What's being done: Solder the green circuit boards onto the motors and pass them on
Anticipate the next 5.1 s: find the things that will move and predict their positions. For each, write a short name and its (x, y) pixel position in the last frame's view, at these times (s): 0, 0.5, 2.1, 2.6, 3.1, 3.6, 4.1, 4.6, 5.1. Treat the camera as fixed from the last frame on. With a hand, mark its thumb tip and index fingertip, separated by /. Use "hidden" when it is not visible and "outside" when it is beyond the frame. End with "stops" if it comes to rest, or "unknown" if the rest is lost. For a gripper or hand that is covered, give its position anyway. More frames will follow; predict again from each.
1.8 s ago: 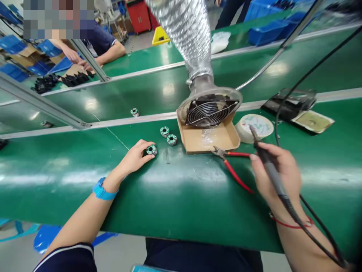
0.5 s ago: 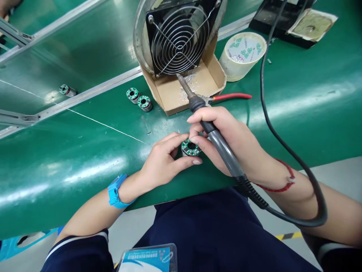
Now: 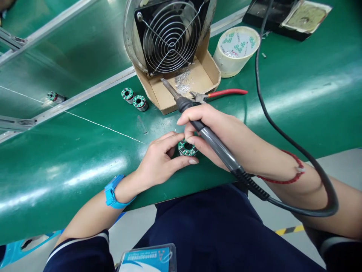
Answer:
soldering iron: (209, 138) (202, 142) (240, 136) (229, 132) (259, 93) (239, 112) (225, 134) (224, 96) (237, 97)
red-handled cutters: (215, 96) (215, 96) (215, 96) (215, 96) (215, 96) (216, 123) (200, 140) (205, 96) (215, 94)
solder wire: (90, 122) (78, 117) (83, 111) (87, 113) (75, 117) stops
motor with green circuit board: (187, 148) (180, 141) (173, 135) (173, 135) (173, 135) (174, 138) (174, 138) (82, 50) (48, 83)
left hand: (204, 163)/(194, 142) (185, 147)/(183, 137) (169, 137)/(173, 138) (175, 140)/(180, 127) (179, 143)/(181, 123) (185, 143)/(181, 131) (185, 144)/(181, 130) (109, 71)/(103, 67) (72, 71)/(54, 66)
right hand: (190, 139)/(178, 129) (178, 148)/(179, 118) (218, 134)/(213, 127) (217, 129)/(214, 125) (235, 96)/(236, 72) (222, 128)/(217, 115) (212, 139)/(209, 129) (206, 103)/(210, 88) (222, 88)/(219, 73)

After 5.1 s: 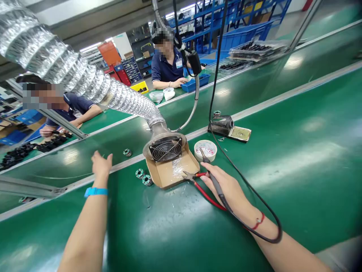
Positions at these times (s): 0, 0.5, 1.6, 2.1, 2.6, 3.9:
soldering iron: (215, 183) (213, 182) (220, 211) (203, 214) (201, 217) (203, 226)
motor with green circuit board: hidden hidden (172, 214) (177, 228) (181, 227) (185, 229)
right hand: (203, 176)/(200, 165) (201, 177)/(199, 165) (200, 202)/(195, 184) (183, 216)/(176, 191) (181, 215)/(173, 196) (188, 223)/(178, 207)

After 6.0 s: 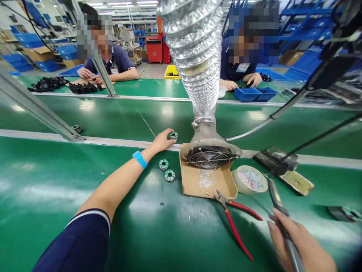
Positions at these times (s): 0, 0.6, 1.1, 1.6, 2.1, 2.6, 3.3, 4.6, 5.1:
soldering iron: (284, 230) (265, 268) (243, 252) (243, 251) (239, 255) (239, 257) (231, 260) outside outside
solder wire: (147, 124) (147, 124) (147, 124) (147, 124) (147, 124) (147, 124) (145, 146) (153, 155) (151, 171)
motor with green circuit board: (173, 136) (195, 229) (210, 248) (211, 247) (212, 255) (213, 256) (198, 230) (203, 226) (203, 224)
left hand: (177, 140)/(176, 134) (203, 255)/(202, 220) outside/(214, 240) outside/(214, 239) outside/(216, 245) outside/(215, 243) (193, 224)/(199, 223) (188, 220)/(200, 220) (196, 228)/(206, 219)
right hand: (262, 223)/(258, 209) (228, 246)/(235, 219) (213, 236)/(211, 212) (214, 237)/(217, 211) (214, 241)/(214, 222) (214, 244)/(213, 219) (202, 240)/(212, 216) (239, 267)/(241, 255) (240, 264)/(241, 253)

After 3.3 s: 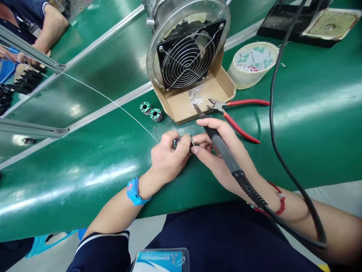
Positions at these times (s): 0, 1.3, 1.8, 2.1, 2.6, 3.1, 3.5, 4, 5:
soldering iron: (223, 150) (259, 155) (260, 150) (265, 127) (272, 95) (267, 113) (253, 135) (248, 129) (276, 105)
red-handled cutters: (231, 111) (231, 111) (231, 111) (231, 111) (230, 111) (239, 129) (223, 145) (220, 130) (219, 115)
solder wire: (116, 104) (123, 109) (122, 121) (115, 120) stops
motor with green circuit board: (187, 144) (193, 140) (194, 139) (195, 140) (199, 144) (192, 145) (189, 144) (186, 139) (136, 92)
left hand: (186, 143)/(189, 138) (183, 143)/(192, 137) (194, 145)/(200, 134) (198, 148)/(199, 128) (202, 153)/(207, 134) (202, 153)/(203, 134) (204, 152)/(196, 138) (201, 148)/(189, 133) (146, 98)/(136, 87)
right hand: (193, 149)/(197, 125) (236, 152)/(235, 141) (234, 149)/(236, 140) unknown

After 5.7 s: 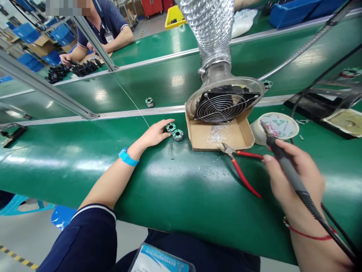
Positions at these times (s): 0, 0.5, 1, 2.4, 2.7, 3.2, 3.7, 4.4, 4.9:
soldering iron: (287, 166) (272, 195) (246, 186) (249, 184) (266, 208) (263, 211) (263, 209) (260, 210) (260, 204)
solder wire: (133, 102) (133, 102) (133, 102) (132, 117) (134, 119) (137, 122) (139, 124) (143, 126) (147, 127)
motor with green circuit board: (170, 128) (188, 161) (207, 184) (205, 168) stops
left hand: (168, 135)/(174, 121) (195, 172)/(193, 154) (217, 206)/(212, 179) (192, 166)/(195, 168) (187, 165)/(190, 169) (186, 165)/(189, 169) (187, 163)/(189, 168) (193, 165)/(199, 164) (200, 171)/(210, 163)
right hand: (260, 156)/(272, 140) (242, 177)/(245, 157) (212, 175)/(211, 153) (227, 172)/(235, 156) (239, 194)/(242, 182) (238, 196)/(239, 186) (239, 196)/(241, 185) (236, 197)/(239, 185) (242, 196)/(244, 186)

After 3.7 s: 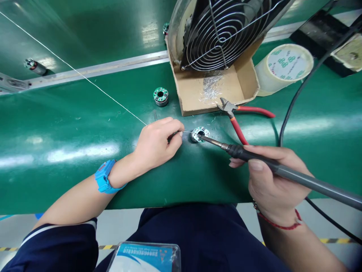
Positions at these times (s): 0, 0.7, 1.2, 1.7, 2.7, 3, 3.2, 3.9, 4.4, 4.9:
soldering iron: (277, 168) (274, 171) (277, 165) (311, 119) (259, 146) (258, 122) (261, 120) (290, 119) (282, 120) (287, 118)
red-handled cutters: (238, 114) (238, 114) (238, 114) (238, 114) (228, 146) (234, 114) (234, 112) (234, 115) stops
solder wire: (90, 82) (97, 83) (104, 83) stops
motor with green circuit board: (200, 135) (199, 135) (200, 134) (200, 134) (200, 140) (199, 129) (157, 77) (82, 28) stops
motor with green circuit board: hidden hidden hidden hidden hidden hidden hidden outside outside (111, 16)
left hand: (177, 132)/(180, 138) (185, 134)/(192, 131) (193, 139)/(204, 127) (194, 144)/(203, 118) (198, 147)/(197, 133) (197, 140)/(192, 123) (162, 87)/(151, 75) (93, 38)/(61, 11) (137, 62)/(133, 61) (129, 61)/(124, 50)
right hand: (243, 159)/(248, 147) (241, 160)/(246, 147) (250, 159)/(254, 147) (280, 114)/(295, 90) (237, 150)/(237, 138) (236, 129)/(246, 107) (228, 127)/(244, 104) (271, 110)/(277, 86) (260, 111)/(275, 84) (266, 111)/(281, 82)

